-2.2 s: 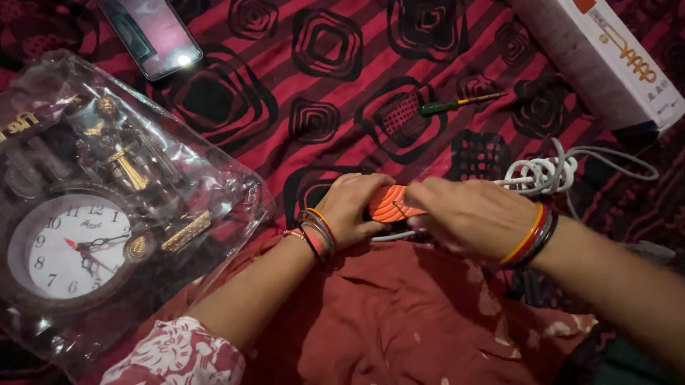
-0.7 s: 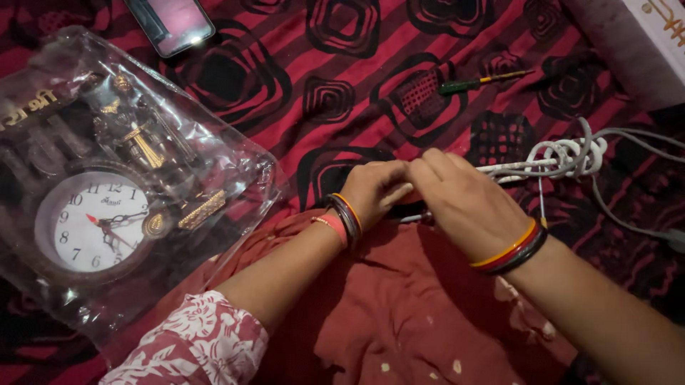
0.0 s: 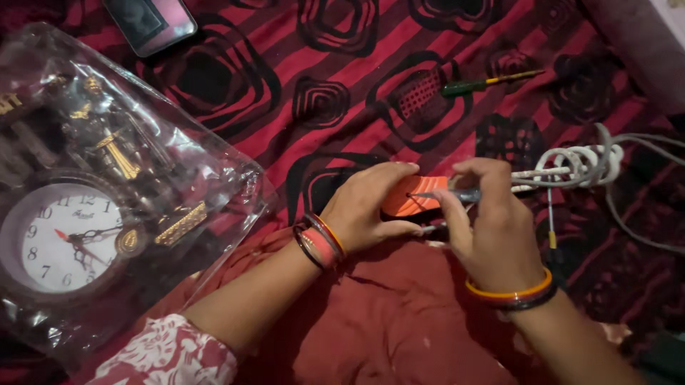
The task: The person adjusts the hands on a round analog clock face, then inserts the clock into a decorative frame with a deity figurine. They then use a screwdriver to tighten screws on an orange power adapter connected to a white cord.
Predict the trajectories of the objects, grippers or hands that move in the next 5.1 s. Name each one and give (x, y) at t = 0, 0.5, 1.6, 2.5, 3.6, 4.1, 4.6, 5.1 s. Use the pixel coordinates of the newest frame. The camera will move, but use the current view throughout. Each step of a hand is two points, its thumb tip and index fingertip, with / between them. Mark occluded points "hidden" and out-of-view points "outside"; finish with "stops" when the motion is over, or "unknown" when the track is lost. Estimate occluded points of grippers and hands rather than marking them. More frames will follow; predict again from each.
blue translucent screwdriver: (455, 196) (510, 195) (467, 202) (423, 181) (414, 200) (420, 201) (445, 189) (519, 192)
orange-handled immersion heater with cord: (430, 194) (428, 181) (426, 176) (415, 177) (413, 196) (417, 199) (421, 198) (423, 192)
left hand: (417, 230)/(410, 166) (410, 215)/(407, 145) (411, 210)/(406, 144) (405, 211)/(396, 145) (407, 224)/(404, 160) (403, 227)/(402, 162) (403, 227)/(404, 161) (404, 219)/(409, 160)
right hand: (442, 193)/(466, 165) (485, 188)/(484, 169) (462, 206)/(485, 182) (436, 181)/(439, 170) (420, 201)/(433, 194) (430, 205)/(442, 195) (463, 196)/(465, 172) (520, 195)/(538, 171)

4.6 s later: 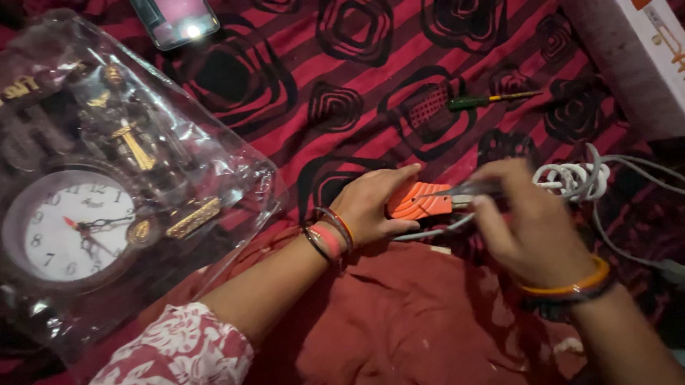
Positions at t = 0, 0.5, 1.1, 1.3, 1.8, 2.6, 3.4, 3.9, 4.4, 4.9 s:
blue translucent screwdriver: (462, 190) (531, 197) (503, 186) (498, 186) (495, 184) (514, 187) (503, 184) (508, 188) (510, 183) (553, 174)
orange-handled immersion heater with cord: (432, 199) (436, 194) (438, 184) (440, 181) (445, 184) (474, 183) (471, 192) (469, 189) (452, 188) (450, 184)
left hand: (413, 226)/(418, 163) (416, 219)/(424, 163) (416, 209)/(423, 164) (418, 207)/(424, 161) (429, 211)/(432, 164) (463, 198)/(464, 188) (463, 200)/(460, 189) (462, 199)/(458, 188) (455, 211)/(461, 147) (454, 207)/(456, 151)
right hand: (478, 198)/(482, 176) (531, 199)/(550, 178) (504, 185)/(527, 159) (499, 190)/(520, 166) (484, 182)/(511, 155) (503, 180)/(524, 166) (493, 185)/(509, 154) (488, 189)/(513, 155) (511, 185)/(526, 160) (563, 178)/(582, 158)

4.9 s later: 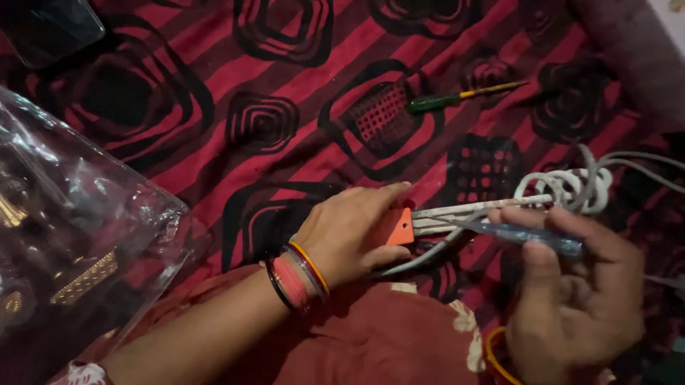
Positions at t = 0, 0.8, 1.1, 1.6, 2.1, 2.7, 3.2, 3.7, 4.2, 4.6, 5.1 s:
blue translucent screwdriver: (514, 233) (477, 230) (463, 232) (443, 249) (439, 258) (433, 253) (425, 251) (399, 272) (425, 263) (426, 261) (386, 266)
orange-handled immersion heater with cord: (398, 227) (406, 221) (402, 225) (399, 234) (394, 241) (397, 240) (397, 240) (394, 243) (398, 244) (396, 245) (402, 239)
left hand: (403, 256)/(405, 185) (410, 248)/(414, 179) (408, 249)/(413, 182) (403, 259)/(408, 193) (399, 265)/(405, 199) (402, 264)/(403, 198) (400, 263)/(402, 199) (396, 267)/(396, 203) (399, 266)/(398, 207) (397, 267)/(397, 196) (403, 264)/(395, 224)
right hand: (527, 239)/(551, 214) (482, 236)/(508, 211) (455, 229)/(487, 209) (445, 248)/(458, 234) (434, 261)/(450, 207) (434, 265)/(466, 252) (451, 251)/(470, 242) (427, 287)/(423, 264) (456, 264)/(467, 241) (460, 254)/(470, 255) (406, 265)/(420, 256)

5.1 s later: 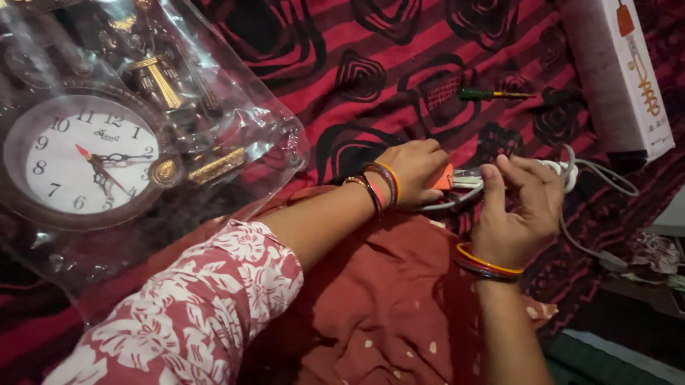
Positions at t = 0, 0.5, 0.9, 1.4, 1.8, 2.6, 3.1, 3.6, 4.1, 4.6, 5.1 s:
blue translucent screwdriver: (471, 174) (473, 176) (478, 176) (485, 171) (490, 171) (480, 173) (493, 177) (516, 179) (526, 187) (516, 186) (506, 179)
left hand: (439, 197)/(439, 167) (438, 197)/(444, 163) (438, 198)/(444, 163) (438, 198)/(445, 162) (439, 198)/(446, 163) (440, 197)/(447, 162) (441, 198)/(447, 162) (438, 198)/(445, 163) (442, 197)/(447, 161) stops
right hand: (487, 174)/(502, 168) (492, 174)/(500, 157) (498, 176)/(510, 164) (507, 169)/(521, 164) (512, 174)/(519, 163) (502, 184)/(500, 167) (514, 176)/(520, 167) (532, 181)/(560, 170) (543, 191)/(573, 181) (527, 190)/(553, 183) (511, 181)/(534, 172)

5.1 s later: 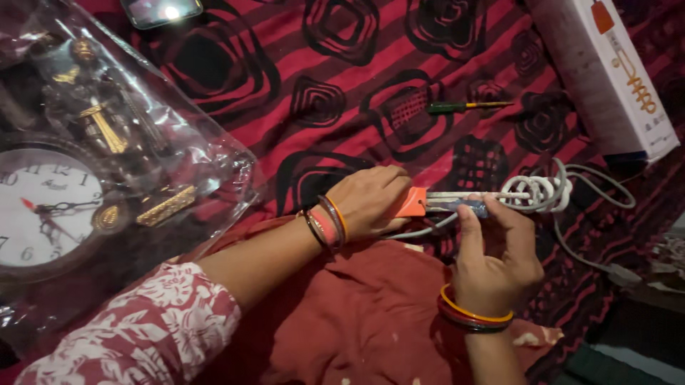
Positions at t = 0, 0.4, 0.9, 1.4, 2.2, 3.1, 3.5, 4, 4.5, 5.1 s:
blue translucent screwdriver: (460, 207) (442, 199) (448, 203) (450, 206) (445, 209) (455, 210) (456, 205) (462, 199) (447, 198) (451, 219)
right hand: (466, 209)/(488, 199) (446, 200)/(467, 191) (468, 204)/(477, 189) (468, 199)/(482, 202) (465, 208)/(472, 196) (470, 201)/(489, 168) (470, 189)/(478, 186) (475, 187)/(497, 178) (456, 193)/(479, 187) (473, 210)/(487, 215)

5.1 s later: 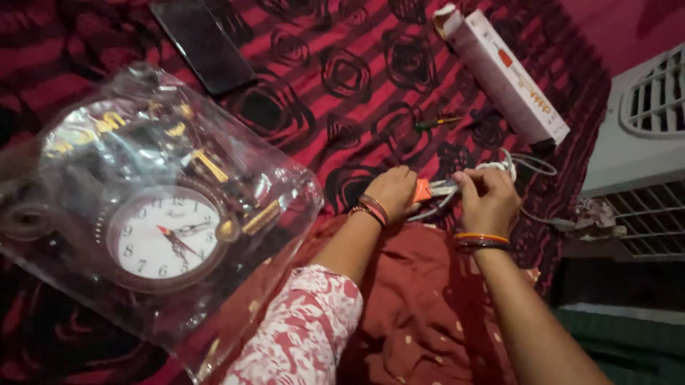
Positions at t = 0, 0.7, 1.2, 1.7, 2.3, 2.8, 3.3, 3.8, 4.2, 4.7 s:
blue translucent screwdriver: (446, 183) (452, 185) (456, 187) (454, 186) (460, 191) (476, 195) (443, 196) (441, 196) (436, 199) (437, 201)
orange-handled immersion heater with cord: (422, 190) (424, 194) (421, 192) (415, 196) (416, 200) (423, 202) (419, 202) (420, 204) (418, 203) (413, 202)
left hand: (418, 204)/(411, 181) (417, 208)/(414, 182) (411, 199)/(411, 181) (404, 225)/(395, 192) (397, 219)/(393, 190) (406, 225)/(396, 191) stops
right hand: (459, 172)/(468, 172) (471, 188)/(468, 172) (465, 176)/(472, 170) (467, 176)/(472, 167) (473, 179)/(476, 171) (493, 187)/(505, 176) (458, 187)/(468, 178) (454, 185)/(463, 176) (444, 187)/(454, 179) (448, 191)/(453, 183)

